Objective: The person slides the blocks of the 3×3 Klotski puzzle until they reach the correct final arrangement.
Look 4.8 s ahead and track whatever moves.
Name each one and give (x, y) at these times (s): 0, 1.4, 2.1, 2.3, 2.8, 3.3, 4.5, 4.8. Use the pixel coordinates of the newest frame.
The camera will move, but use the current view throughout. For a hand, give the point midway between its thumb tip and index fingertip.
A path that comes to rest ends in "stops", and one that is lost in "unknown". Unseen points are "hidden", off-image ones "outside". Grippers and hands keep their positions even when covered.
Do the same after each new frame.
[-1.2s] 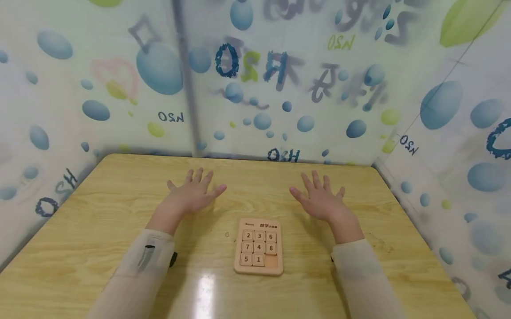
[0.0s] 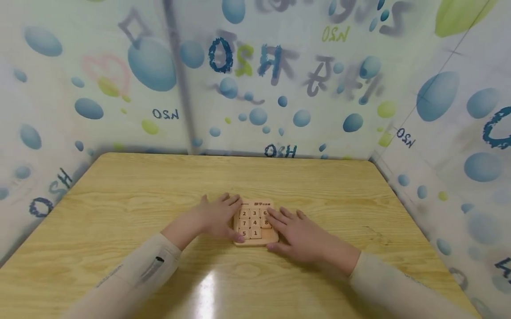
wooden sliding puzzle board: (255, 222) (254, 213) stops
wooden tile number 1: (255, 233) (255, 233) (255, 233) (255, 233) (255, 233) (255, 233) (255, 233) (249, 224)
wooden tile number 4: (255, 222) (255, 222) (255, 222) (255, 222) (263, 211) (249, 210) stops
wooden tile number 5: (244, 233) (244, 233) (244, 233) (244, 233) (244, 233) (244, 233) (247, 221) (250, 222)
wooden tile number 7: (244, 223) (244, 223) (244, 223) (244, 223) (244, 223) (244, 223) (244, 223) (234, 211)
wooden tile number 8: (266, 222) (264, 212) (264, 220) stops
right hand: (260, 231) (262, 229) (262, 237) (258, 236) (261, 226) (247, 236) (243, 235) (237, 228)

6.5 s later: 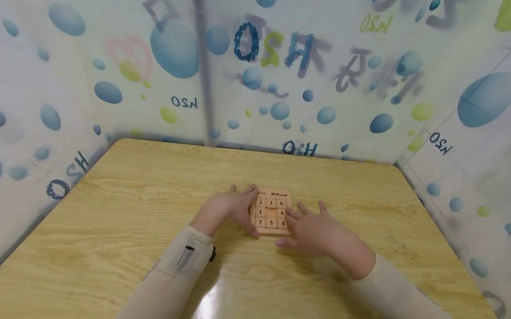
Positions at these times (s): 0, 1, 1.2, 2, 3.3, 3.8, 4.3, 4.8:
wooden tile number 3: (271, 203) (271, 203) (271, 203) (281, 204) hidden hidden (281, 204) (281, 204)
wooden tile number 4: (282, 213) (282, 213) (282, 213) (282, 213) hidden (270, 213) (260, 212) (260, 212)
right hand: (276, 228) (273, 216) (273, 225) (271, 215) (256, 216) (260, 227) (260, 243) unknown

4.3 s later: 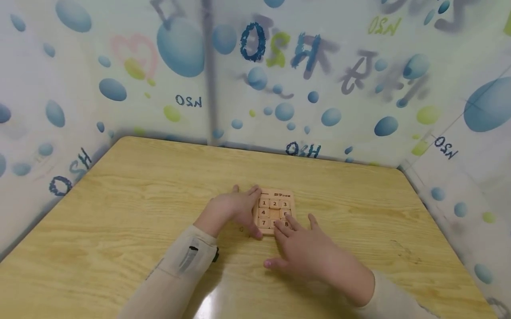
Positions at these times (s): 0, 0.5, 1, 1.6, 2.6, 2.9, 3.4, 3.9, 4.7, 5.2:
wooden tile number 4: (263, 213) (263, 213) (263, 213) (263, 213) (263, 223) stops
wooden tile number 5: (275, 223) (275, 218) (274, 214) (274, 213) (275, 214) (275, 214) (263, 213) stops

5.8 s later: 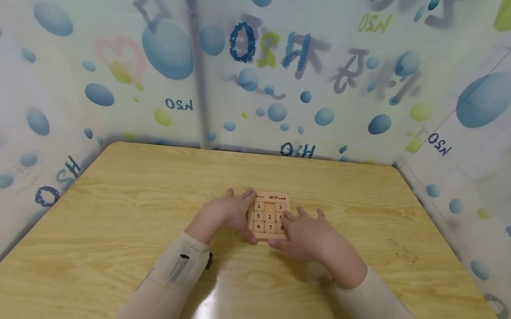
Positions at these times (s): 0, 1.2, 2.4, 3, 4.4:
wooden tile number 4: (259, 227) (259, 227) hidden (269, 228) hidden
right hand: (271, 229) (260, 232) (247, 241) (259, 240) (251, 232)

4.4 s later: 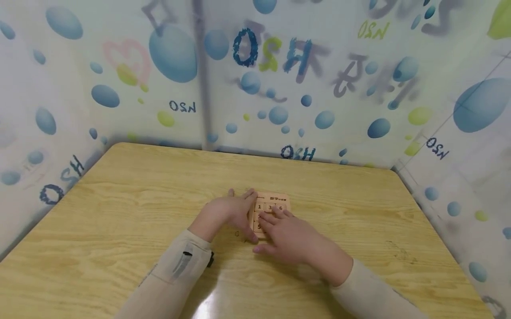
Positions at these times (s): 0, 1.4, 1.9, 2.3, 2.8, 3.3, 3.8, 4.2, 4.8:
wooden tile number 1: (259, 206) (259, 206) (259, 206) (260, 213) (258, 217) stops
right hand: (252, 232) (257, 224) (259, 230) (250, 228) (261, 221) (260, 239) (265, 221) (251, 222) (260, 220)

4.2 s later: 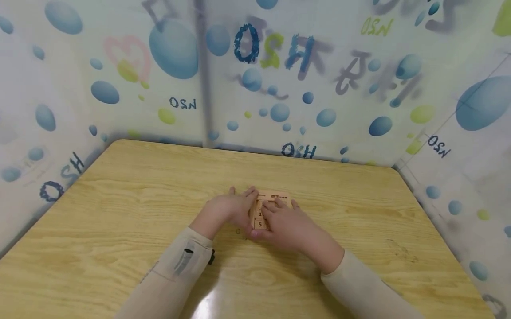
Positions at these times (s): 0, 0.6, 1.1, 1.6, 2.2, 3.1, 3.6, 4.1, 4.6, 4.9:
wooden tile number 2: (271, 214) (271, 214) (271, 214) (271, 214) (271, 214) (270, 214) (261, 213) stops
wooden tile number 5: (259, 224) (259, 224) (259, 224) (259, 224) (261, 223) (268, 224) stops
right hand: (252, 220) (262, 218) (271, 222) (271, 231) (258, 241) (256, 226) (264, 231) (266, 238) (279, 227) (278, 227)

